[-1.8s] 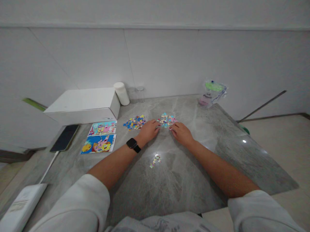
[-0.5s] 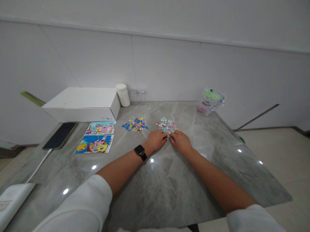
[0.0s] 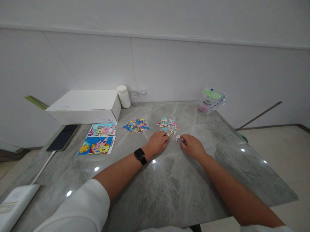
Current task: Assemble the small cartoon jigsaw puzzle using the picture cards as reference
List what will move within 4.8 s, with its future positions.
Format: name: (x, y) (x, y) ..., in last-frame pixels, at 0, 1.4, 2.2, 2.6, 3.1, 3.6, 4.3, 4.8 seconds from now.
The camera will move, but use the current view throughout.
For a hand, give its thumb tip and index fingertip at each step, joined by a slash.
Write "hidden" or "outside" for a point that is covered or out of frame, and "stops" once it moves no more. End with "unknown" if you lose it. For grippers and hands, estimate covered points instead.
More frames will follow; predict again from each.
light turquoise and pink cartoon picture card: (102, 130) (102, 130) (102, 130) (102, 130) (102, 130) (102, 130) (98, 130) (96, 115)
dark blue cartoon picture card: (97, 146) (97, 146) (97, 146) (97, 146) (97, 146) (97, 146) (92, 150) (97, 142)
left hand: (168, 140)/(169, 140) (121, 143)/(124, 133) (134, 158)/(138, 154) (136, 158)/(136, 158) (131, 154)/(131, 153) (98, 147)/(100, 145) (95, 167)/(96, 160) (102, 157)/(101, 150)
right hand: (182, 141)/(180, 138) (157, 139)/(157, 138) (149, 157)/(145, 155) (149, 156)/(145, 155) (150, 154)/(146, 152) (120, 143)/(116, 140) (105, 135)/(106, 133) (112, 113)/(108, 111)

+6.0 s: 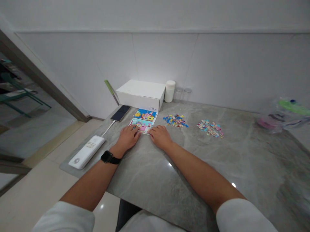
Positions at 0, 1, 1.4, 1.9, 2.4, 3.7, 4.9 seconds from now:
pile of pastel puzzle pieces: (210, 128) (210, 128) (211, 128) (210, 132) (212, 150) (213, 153) (209, 153)
left hand: (139, 133)/(140, 129) (188, 135)/(193, 126) (201, 121)/(204, 117) (206, 125)/(207, 121) (210, 143)/(211, 139) (207, 146)/(210, 144) (205, 142)/(204, 142)
right hand: (150, 135)/(149, 134) (230, 123)/(226, 120) (225, 126)/(222, 122) (213, 126)/(210, 123) (217, 144)/(214, 140) (223, 151)/(220, 147) (218, 152)/(217, 150)

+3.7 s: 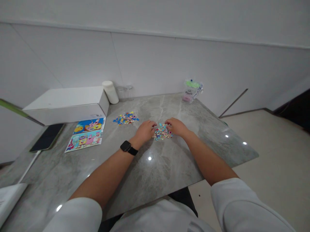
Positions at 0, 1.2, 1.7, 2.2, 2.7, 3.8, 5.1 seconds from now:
left hand: (155, 129)/(157, 126) (154, 127)/(154, 127) (160, 130)/(162, 129) (158, 130)/(160, 129) (160, 133)/(161, 132) (160, 131)/(161, 131) (155, 131)/(154, 131)
right hand: (167, 127)/(165, 125) (165, 129)/(164, 128) (166, 127)/(166, 127) (167, 124)/(167, 124) (165, 133)/(163, 132) (172, 136)/(168, 136) (174, 128)/(172, 128)

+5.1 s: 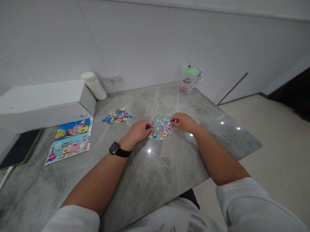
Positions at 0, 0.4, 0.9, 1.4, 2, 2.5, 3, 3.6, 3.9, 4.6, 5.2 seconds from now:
pile of pastel puzzle pieces: (160, 130) (158, 130) (160, 130) (160, 129) (161, 129) (155, 130) (154, 130) (156, 130) (157, 130) (162, 127) (164, 128)
left hand: (151, 129)/(150, 128) (151, 130)/(150, 131) (151, 128)/(151, 128) (149, 124)/(149, 125) (146, 124)/(148, 123) (150, 133)/(149, 134) (144, 132)/(145, 134) (153, 133)/(151, 132) (152, 132)/(152, 133) (160, 140)/(162, 140) (164, 138)/(166, 132)
right hand: (172, 123)/(171, 124) (166, 134)/(164, 134) (171, 131)/(169, 131) (172, 126)/(171, 126) (181, 118)/(180, 119) (160, 134)/(157, 132) (157, 136)/(155, 134) (158, 134)/(156, 134) (160, 133)/(159, 132) (173, 122)/(171, 122) (172, 129)/(169, 130)

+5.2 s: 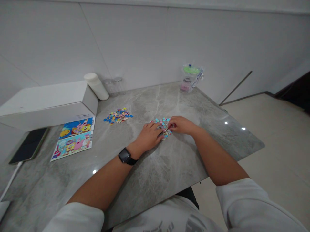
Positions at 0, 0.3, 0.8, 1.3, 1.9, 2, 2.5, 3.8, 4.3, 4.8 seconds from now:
left hand: (163, 137)/(165, 131) (154, 133)/(156, 127) (158, 136)/(159, 131) (149, 134)/(150, 129) (134, 137)/(137, 134) (134, 137)/(137, 134) (135, 137)/(138, 134) (133, 137)/(137, 134) (119, 134)/(120, 136) (122, 138)/(122, 140)
right hand: (171, 129)/(168, 129) (177, 118)/(175, 118) (172, 122)/(169, 120) (170, 122)/(168, 121) (175, 115)/(174, 116) (176, 114)/(175, 114) (181, 117)/(179, 117) (166, 121)/(168, 120) (125, 132)/(127, 131) (125, 135)/(126, 134)

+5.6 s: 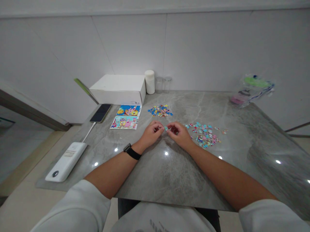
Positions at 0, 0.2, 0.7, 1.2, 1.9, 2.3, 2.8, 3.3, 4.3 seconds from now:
turquoise puzzle piece: (166, 128) (166, 128) (165, 129) (158, 128) stops
light blue puzzle piece: hidden hidden hidden hidden hidden hidden (180, 128) (180, 129) (165, 128)
left hand: (164, 128)/(163, 132) (164, 129)/(163, 130) (163, 131)/(164, 127) (157, 130)/(156, 126) (155, 129)/(157, 126) (156, 129)/(159, 126) (155, 129)/(158, 126) (155, 129)/(158, 126) (161, 129)/(161, 129)
right hand: (167, 131)/(166, 128) (167, 131)/(166, 129) (166, 132)/(165, 128) (181, 117)/(182, 114) (193, 122)/(191, 121) (188, 127)/(186, 126) (182, 128)/(181, 126) (181, 130)/(179, 128) (166, 127)/(165, 126)

